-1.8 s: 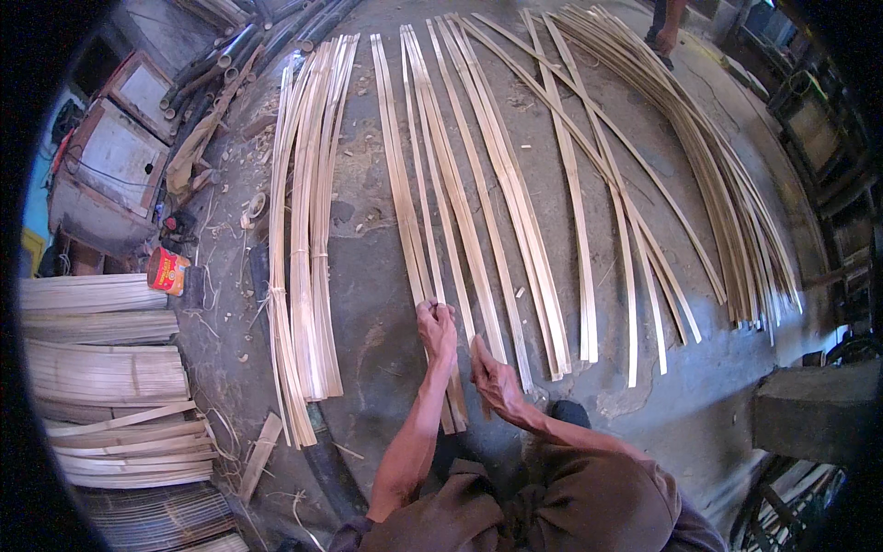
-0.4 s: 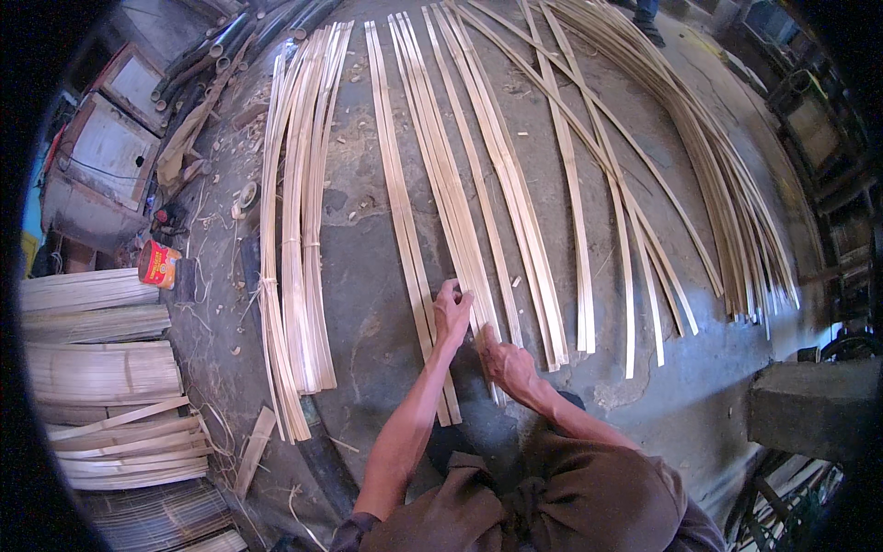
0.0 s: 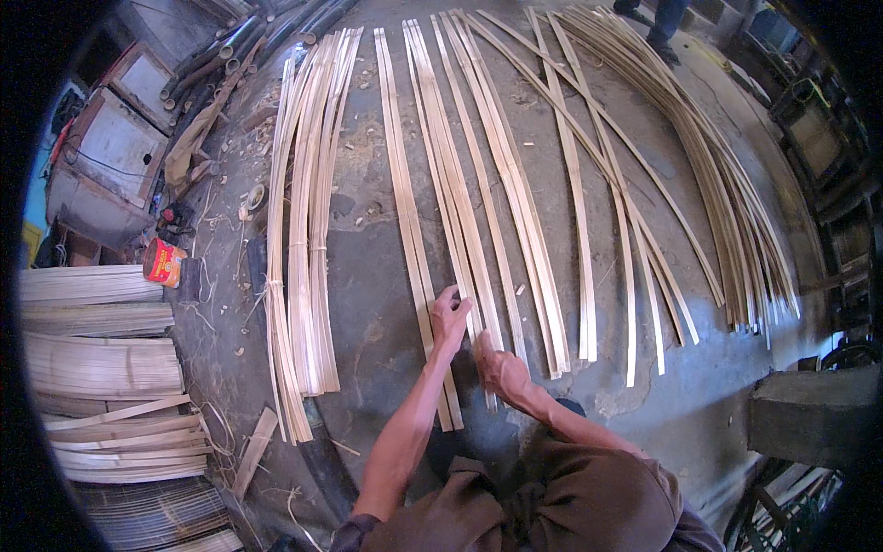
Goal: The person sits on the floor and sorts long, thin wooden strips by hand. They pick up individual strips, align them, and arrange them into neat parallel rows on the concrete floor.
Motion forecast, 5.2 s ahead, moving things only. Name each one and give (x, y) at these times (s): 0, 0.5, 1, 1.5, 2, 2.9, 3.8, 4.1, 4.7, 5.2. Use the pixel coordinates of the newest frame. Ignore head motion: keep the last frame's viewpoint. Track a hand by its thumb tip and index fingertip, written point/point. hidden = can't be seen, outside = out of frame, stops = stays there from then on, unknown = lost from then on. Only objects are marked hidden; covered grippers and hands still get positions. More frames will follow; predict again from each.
left hand: (469, 300)/(457, 288) (465, 299)/(457, 290) (472, 298)/(462, 286) (474, 305)/(461, 287) (473, 307)/(455, 284) (473, 313)/(460, 288) (469, 315)/(456, 289) (469, 314)/(456, 290) (472, 318)/(459, 296) (496, 322)/(484, 296)
right hand: (482, 364)/(486, 333) (480, 364)/(483, 332) (485, 358)/(493, 328) (489, 361)/(491, 328) (522, 336)/(533, 311) (519, 343)/(528, 312) (509, 348)/(516, 322) (508, 349)/(513, 322) (542, 337)/(547, 312) (530, 344)/(539, 317)

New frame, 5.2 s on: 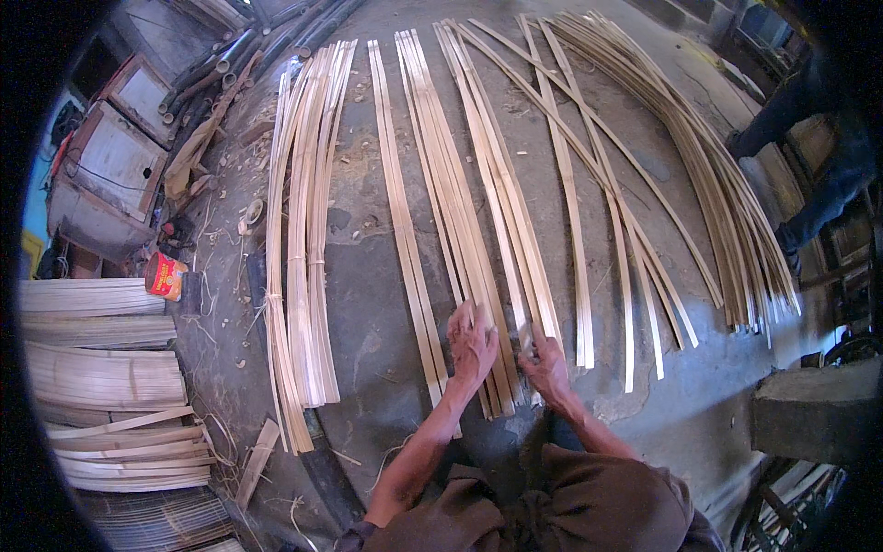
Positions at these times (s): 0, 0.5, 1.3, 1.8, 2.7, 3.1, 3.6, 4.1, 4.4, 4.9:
long flat bamboo strip: (494, 200) (490, 202) (485, 202) (488, 203) (493, 203) (473, 202) (471, 200) (461, 203) stops
left hand: (492, 331)/(479, 305) (496, 329)/(486, 306) (482, 332)/(469, 310) (477, 336)/(464, 314) (473, 336)/(456, 318) (470, 334)/(457, 316) (467, 332)/(456, 320) (455, 327)/(453, 319) (458, 323)/(459, 321) (459, 324)/(458, 326)
right hand: (527, 352)/(535, 324) (522, 343)/(533, 319) (523, 343)/(526, 332) (560, 315)/(569, 296) (530, 348)/(535, 324) (512, 357)/(517, 332) (513, 362)/(521, 334) (476, 355)/(482, 332) (472, 364)/(478, 341) (466, 384)/(471, 359)

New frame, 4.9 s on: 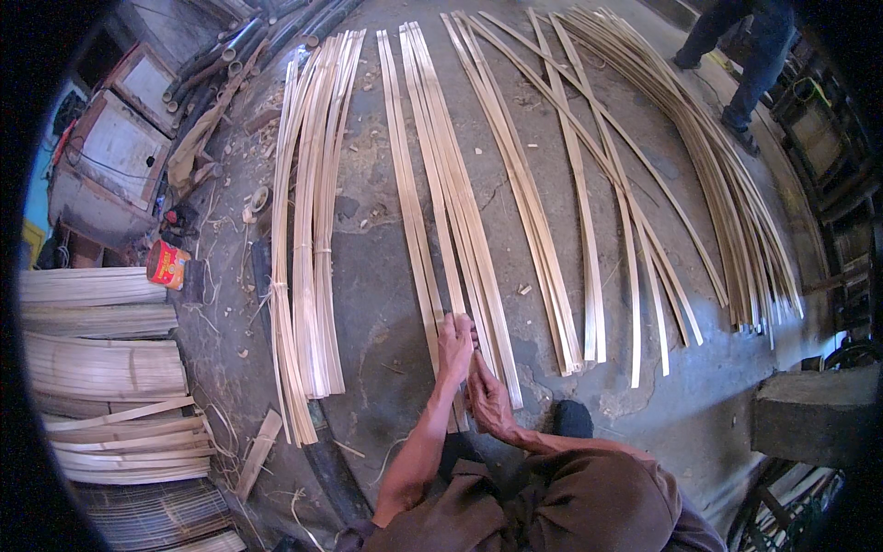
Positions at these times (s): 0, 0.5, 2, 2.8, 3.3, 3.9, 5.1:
long flat bamboo strip: hidden hidden hidden (526, 195) (524, 192) (485, 195) (471, 197)
long pale bamboo strip: (437, 200) (445, 202) (395, 206) stops
left hand: (466, 316)/(464, 318) (471, 310)/(468, 306) (418, 319)/(404, 311) (445, 328)/(426, 309) (504, 335)/(492, 302) (503, 335)/(494, 304) (468, 303)/(459, 292)
right hand: (472, 377)/(477, 351) (480, 372)/(484, 343) (484, 372)/(479, 357) (559, 324)/(569, 295) (568, 316)/(570, 305) (521, 342)/(527, 321) (483, 343)/(490, 323)

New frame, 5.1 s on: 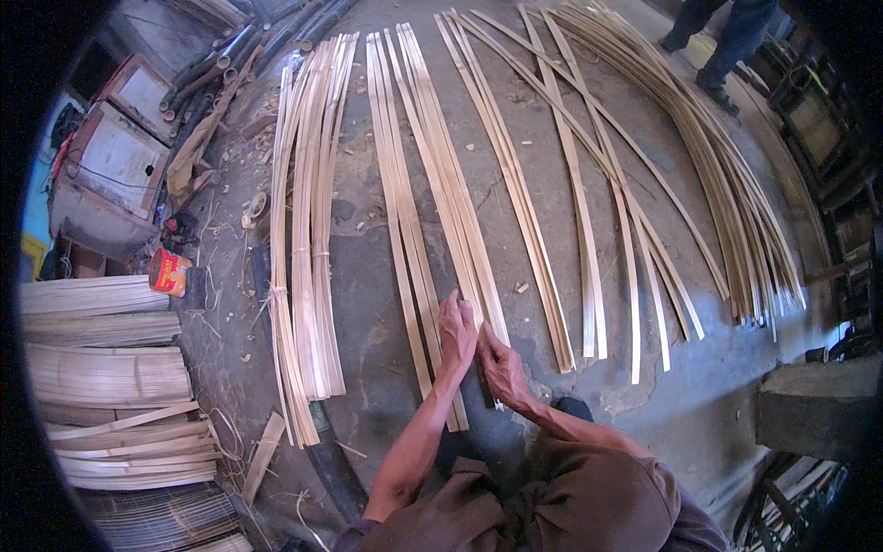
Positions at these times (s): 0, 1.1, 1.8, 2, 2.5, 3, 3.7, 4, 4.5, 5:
long flat bamboo strip: hidden hidden hidden hidden hidden hidden (526, 191) (530, 191) (505, 192) (482, 197)
long pale bamboo strip: (441, 200) (422, 206) (393, 211) (395, 211) (396, 213) (392, 213) stops
left hand: (465, 302)/(457, 291) (421, 325)/(404, 314) (398, 312)/(384, 301) (403, 317)/(388, 307) (406, 315)/(400, 313) (404, 322)/(407, 325) (404, 328)/(386, 323) (437, 323)/(419, 307) (499, 330)/(488, 300) (499, 331)/(490, 301)
right hand: (482, 342)/(488, 321) (465, 373)/(469, 346) (428, 370)/(432, 340) (428, 378)/(431, 349) (430, 376)/(431, 342) (428, 383)/(431, 350) (558, 322)/(563, 302) (563, 322)/(568, 298) (536, 333)/(541, 313) (515, 339)/(518, 321)

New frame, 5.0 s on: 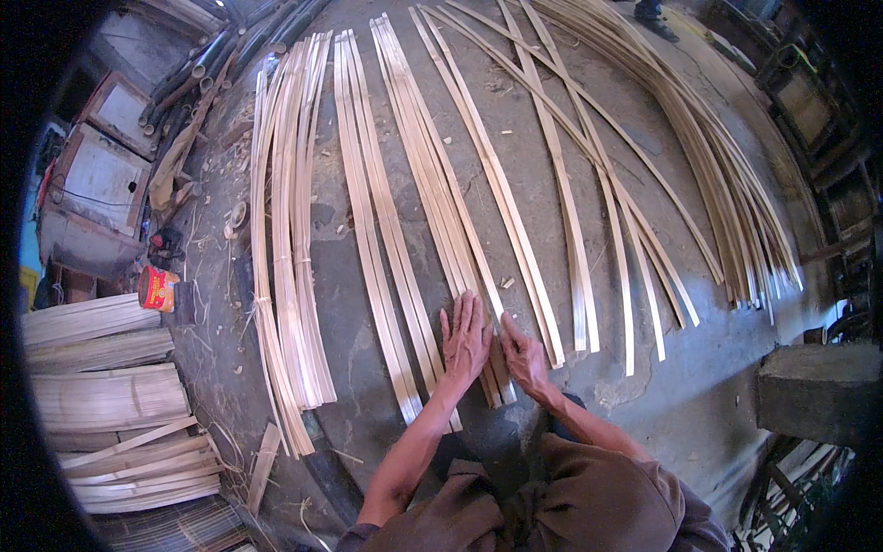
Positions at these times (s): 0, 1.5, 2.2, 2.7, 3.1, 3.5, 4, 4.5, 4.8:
long flat bamboo strip: (459, 193) (456, 199) (461, 209) (464, 217) (464, 217) hidden hidden hidden hidden
long curved bamboo strip: (497, 188) (497, 188) (497, 188) (507, 215) (515, 195) (473, 200) (471, 198) (471, 194) (458, 188)
long flat bamboo strip: (506, 188) (506, 188) (506, 188) (512, 224) (485, 191) stops
left hand: (488, 328)/(476, 298) (486, 327)/(476, 298) (487, 329)/(488, 301) (502, 333)/(492, 301) (501, 335)/(492, 303) (500, 335)/(491, 303) (502, 335)/(494, 303) (501, 333)/(488, 301) (474, 318)/(447, 297)
right hand: (505, 335)/(507, 317) (503, 342)/(503, 321) (511, 344)/(511, 322) (549, 318)/(553, 303) (552, 314)/(563, 293) (521, 333)/(529, 311) (516, 341)/(524, 317) (522, 339)/(529, 320) (510, 343)/(516, 317)

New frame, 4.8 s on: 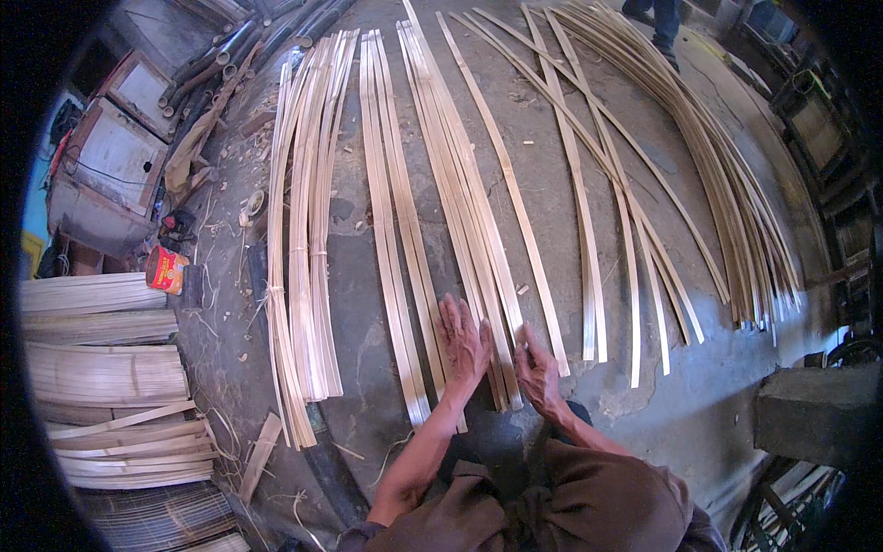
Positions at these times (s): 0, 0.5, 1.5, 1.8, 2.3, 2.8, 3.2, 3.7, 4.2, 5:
long pale bamboo strip: hidden hidden (443, 207) (444, 206) (449, 205) (440, 203) (425, 207) (422, 212) (410, 216) (409, 215)
left hand: (487, 322)/(461, 300) (480, 320)/(466, 308) (453, 315)/(446, 306) (459, 317)/(449, 308) (466, 328)/(453, 306) (463, 316)/(455, 292) (441, 329)/(428, 314) (417, 336)/(385, 319) (413, 317)/(416, 316) (406, 306)/(407, 303)
right hand: (521, 349)/(528, 324) (497, 350)/(503, 326) (480, 367)/(486, 343) (481, 366)/(487, 343) (485, 365)/(490, 343) (480, 355)/(486, 330) (461, 374)/(468, 347) (463, 373)/(469, 344) (445, 359)/(452, 328) (442, 370)/(445, 343)

